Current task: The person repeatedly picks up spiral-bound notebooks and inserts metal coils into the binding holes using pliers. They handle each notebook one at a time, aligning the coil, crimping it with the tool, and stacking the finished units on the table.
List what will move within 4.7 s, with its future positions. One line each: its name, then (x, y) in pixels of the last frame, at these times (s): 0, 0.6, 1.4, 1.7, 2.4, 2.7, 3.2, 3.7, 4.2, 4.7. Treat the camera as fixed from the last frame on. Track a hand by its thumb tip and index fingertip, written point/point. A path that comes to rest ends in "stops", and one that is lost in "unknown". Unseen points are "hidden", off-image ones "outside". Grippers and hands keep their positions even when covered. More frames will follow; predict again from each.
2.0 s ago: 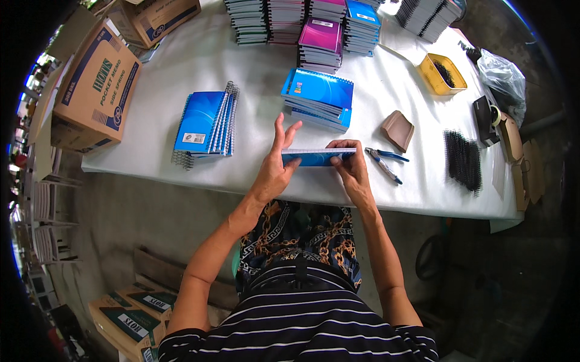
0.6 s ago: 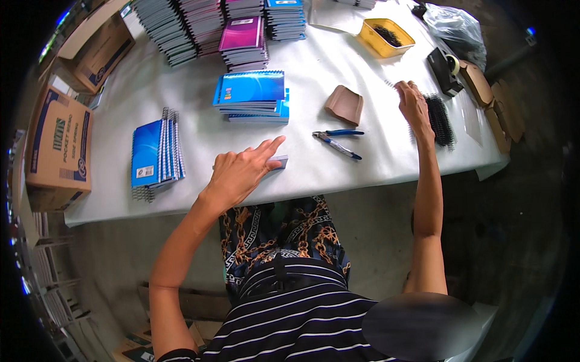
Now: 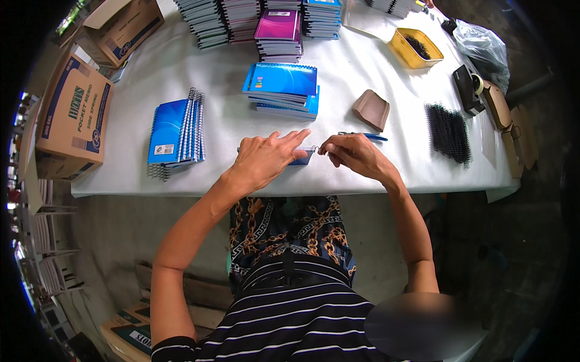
blue notebook: (292, 157) (287, 158) (282, 160) (287, 162) (282, 161) stops
brown pad: (372, 110) (372, 110) (308, 148) (310, 147) (306, 143) (301, 141) (302, 142) (297, 145) (277, 146) (331, 106)
black spiral coil: (335, 150) (324, 154) (329, 162) (334, 159) (322, 155) (315, 153) (311, 145) (311, 156) (299, 157) (297, 150)
left hand: (302, 155)/(307, 128) (296, 161)/(303, 136) (292, 167)/(293, 126) (302, 164)/(298, 121) (298, 162)/(292, 119) (295, 161)/(295, 119) (291, 159)/(288, 108) (288, 159)/(276, 112) (279, 155)/(263, 112) (274, 166)/(280, 136)
right hand: (324, 156)/(324, 149) (320, 154)/(321, 148) (335, 155)/(314, 142) (333, 148)/(317, 138) (319, 148)/(306, 136) (319, 145)/(298, 133) (317, 146)/(296, 136) (317, 147)/(300, 137) (310, 148)/(292, 135) (337, 125)/(333, 102)

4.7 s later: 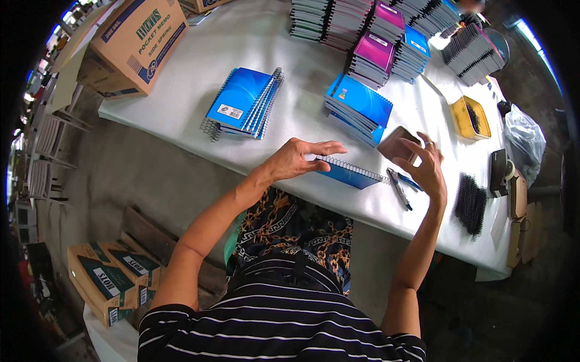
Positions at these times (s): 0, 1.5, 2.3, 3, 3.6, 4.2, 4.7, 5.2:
blue notebook: (346, 173) (352, 156) (260, 84) (242, 99) (238, 97) stops
blue notebook: (362, 100) (362, 100) (362, 100) (362, 100) (372, 103) (326, 161) (329, 167) (330, 166)
blue-handled pliers: (401, 185) (347, 193) (380, 182) stops
black spiral coil: (353, 168) (357, 159) (258, 70) (262, 104) stops
left hand: (329, 174)/(342, 150) (335, 172)/(347, 142) (219, 76)/(224, 38) (242, 89)/(235, 72) (290, 91)/(273, 43) (328, 162)/(314, 104) (335, 169)/(358, 148) (342, 173)/(361, 148)
right hand: (392, 161)/(396, 140) (340, 199)/(350, 184) (304, 138)/(335, 90) (265, 118)/(267, 90) (391, 106)/(394, 116) (333, 170)/(341, 160) (458, 180)/(462, 181) (463, 176)/(464, 172)

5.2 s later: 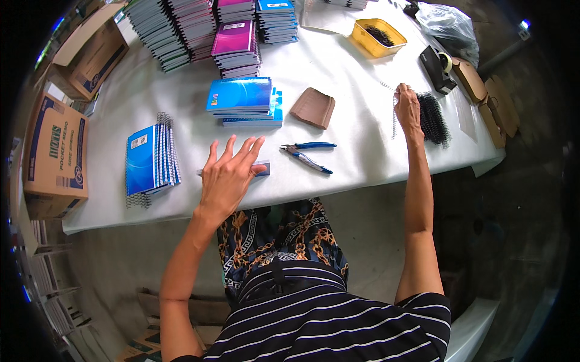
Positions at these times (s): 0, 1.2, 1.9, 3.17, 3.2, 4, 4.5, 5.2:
blue notebook: (246, 169) (239, 173) (256, 183) (249, 175) (246, 175) (246, 177) (244, 175) (224, 154)
brown pad: (313, 108) (313, 108) (278, 164) (253, 153) (257, 152) (238, 160) (297, 116) (326, 116)
blue-handled pliers: (304, 154) (304, 154) (304, 154) (304, 154) (304, 154) (304, 154) (304, 154) (267, 184)
black spiral coil: (390, 89) (305, 160) (281, 178) (262, 166) (262, 167) (243, 174) (248, 165) (230, 152)
left hand: (262, 168)/(265, 135) (268, 173)/(273, 136) (268, 182)/(258, 137) (249, 180)/(221, 127) (248, 181)/(218, 129) (243, 180)/(197, 139) (236, 187)/(233, 154) (241, 169)/(222, 140)
right hand: (397, 94)/(396, 90) (273, 167)/(277, 157) (302, 165)/(284, 158) (277, 150)/(245, 152) (270, 155)/(246, 154) (249, 163)/(236, 157) (307, 126)/(300, 114) (270, 194)/(260, 169)

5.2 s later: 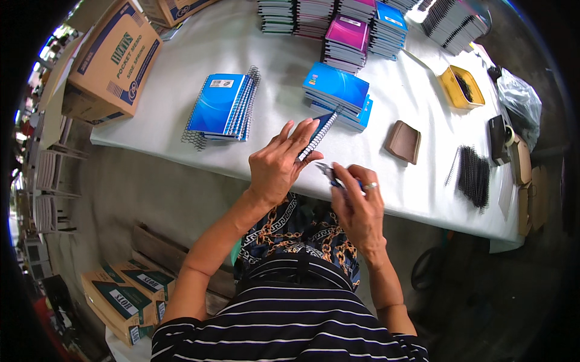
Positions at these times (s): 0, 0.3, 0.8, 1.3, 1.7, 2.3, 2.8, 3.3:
blue notebook: (313, 134) (306, 131) (292, 122) (224, 95) (218, 97) stops
blue notebook: (337, 86) (337, 86) (337, 86) (337, 86) (347, 86) (318, 152) (323, 155) (322, 157)
blue-handled pliers: (337, 179) (326, 173) (322, 167) (364, 153) stops
black spiral coil: (319, 135) (317, 132) (303, 126) (238, 100) stops
black spiral coil: (451, 167) (451, 167) (451, 167) (451, 167) (451, 167) (451, 167) (455, 166) (431, 160)
left hand: (318, 155)/(315, 121) (314, 152)/(314, 118) (299, 146)/(299, 110) (232, 144)/(232, 98) (279, 134)/(277, 85) (328, 162)/(296, 95) (336, 160)/(358, 142) (333, 159)/(352, 136)
right hand: (336, 189)/(341, 163) (322, 187)/(325, 161) (328, 164)/(320, 161) (366, 116)/(373, 112) (369, 87)/(376, 97) (329, 163)/(336, 152) (455, 153)/(462, 154) (397, 147)/(400, 140)

